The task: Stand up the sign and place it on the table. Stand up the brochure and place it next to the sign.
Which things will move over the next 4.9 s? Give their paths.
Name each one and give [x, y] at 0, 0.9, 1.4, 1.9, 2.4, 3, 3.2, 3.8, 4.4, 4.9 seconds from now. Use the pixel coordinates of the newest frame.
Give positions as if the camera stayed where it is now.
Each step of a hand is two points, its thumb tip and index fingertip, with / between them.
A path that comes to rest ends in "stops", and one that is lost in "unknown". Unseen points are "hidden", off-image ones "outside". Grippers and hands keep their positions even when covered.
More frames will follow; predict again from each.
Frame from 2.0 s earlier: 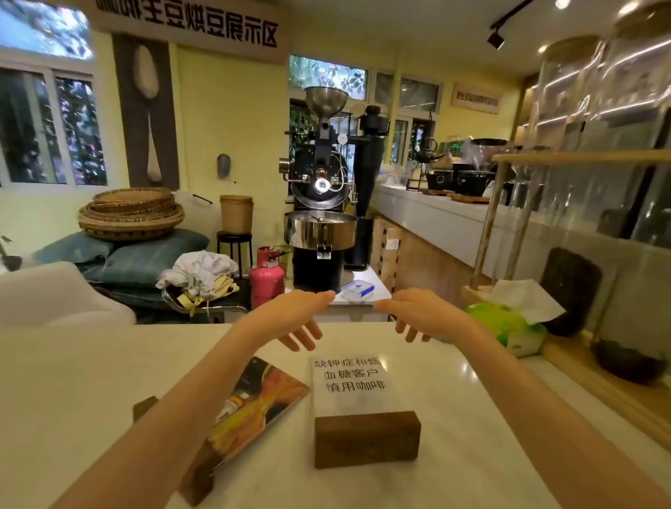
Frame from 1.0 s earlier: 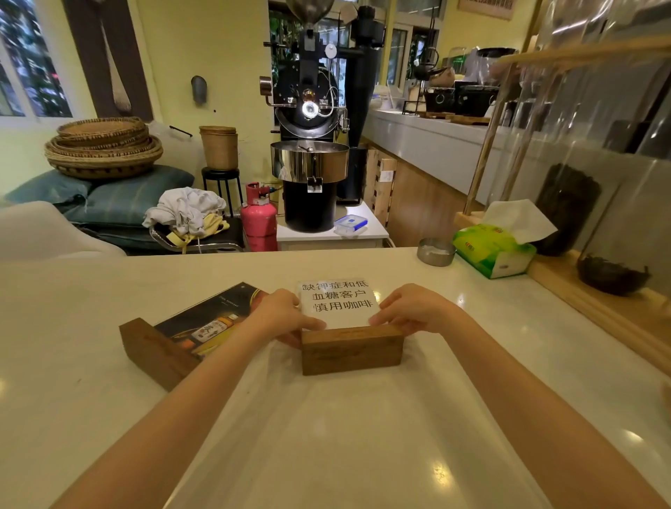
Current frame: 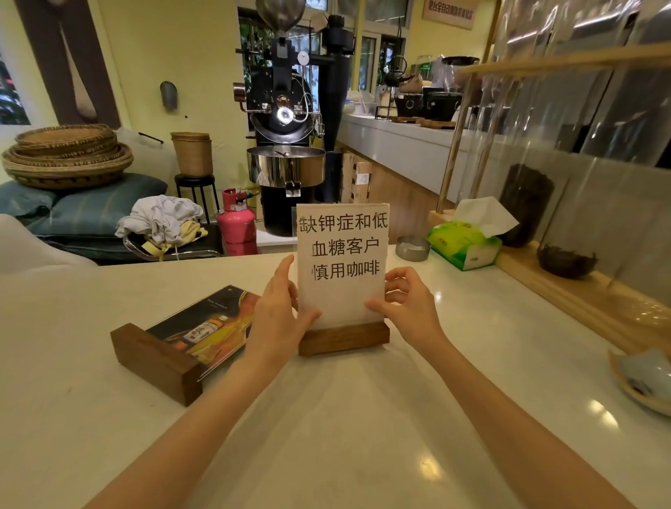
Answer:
colorful brochure with wooden base: [191, 339] [191, 339] [191, 339] [197, 337] [201, 319] [214, 289] [216, 292] [213, 295] [222, 293] [231, 290]
left hand: [319, 308]/[289, 252] [320, 313]/[299, 284] [201, 290]/[203, 288] [194, 320]/[186, 310] [188, 306]/[178, 288] [204, 295]/[192, 267] [209, 299]/[193, 267] [217, 315]/[192, 274] [231, 326]/[198, 276] [242, 323]/[209, 274]
right hand: [364, 297]/[385, 278] [374, 289]/[396, 282] [260, 295]/[263, 304] [218, 342]/[240, 334] [219, 331]/[259, 291] [235, 315]/[259, 258] [240, 322]/[263, 268] [234, 325]/[256, 280] [373, 308]/[397, 290] [372, 307]/[372, 276]

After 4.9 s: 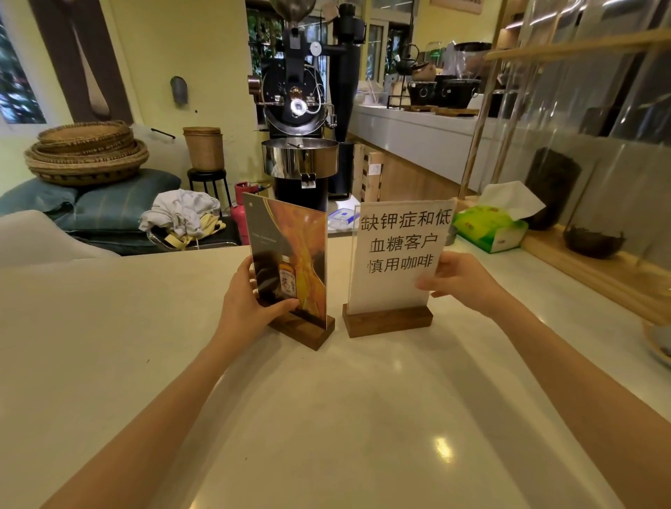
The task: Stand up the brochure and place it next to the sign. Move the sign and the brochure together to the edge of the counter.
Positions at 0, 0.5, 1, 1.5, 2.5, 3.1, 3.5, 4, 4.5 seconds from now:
white text sign with wooden base: [397, 267] [444, 262] [548, 257] [613, 255] [644, 257] [646, 258] [645, 257] [641, 265] [641, 265]
colorful brochure with wooden base: [290, 269] [350, 254] [449, 243] [513, 234] [554, 225] [558, 225] [560, 224] [565, 222] [572, 218]
left hand: [298, 300]/[263, 256] [355, 284]/[325, 242] [449, 270]/[418, 232] [505, 260]/[481, 225] [542, 259]/[526, 210] [550, 258]/[537, 231] [552, 260]/[536, 239] [555, 265]/[546, 268] [551, 271]/[537, 256]
right hand: [417, 284]/[414, 256] [468, 283]/[459, 259] [568, 279]/[563, 260] [632, 282]/[632, 266] [663, 284]/outside [667, 282]/outside [663, 282]/outside [636, 188]/[636, 166] [587, 186]/[586, 180]

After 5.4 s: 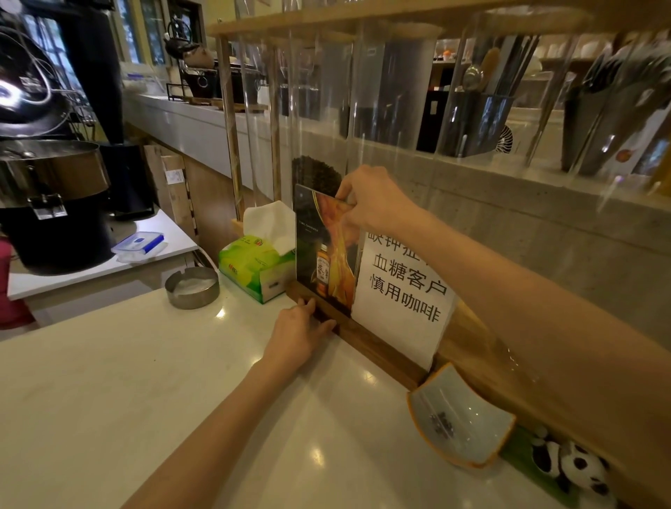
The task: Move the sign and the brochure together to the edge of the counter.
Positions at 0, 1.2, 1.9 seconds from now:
left hand: [335, 317]/[322, 310] [352, 328]/[356, 317] [349, 337]/[356, 330]
right hand: [341, 225]/[335, 206] [379, 232]/[390, 230] [383, 231]/[397, 232]

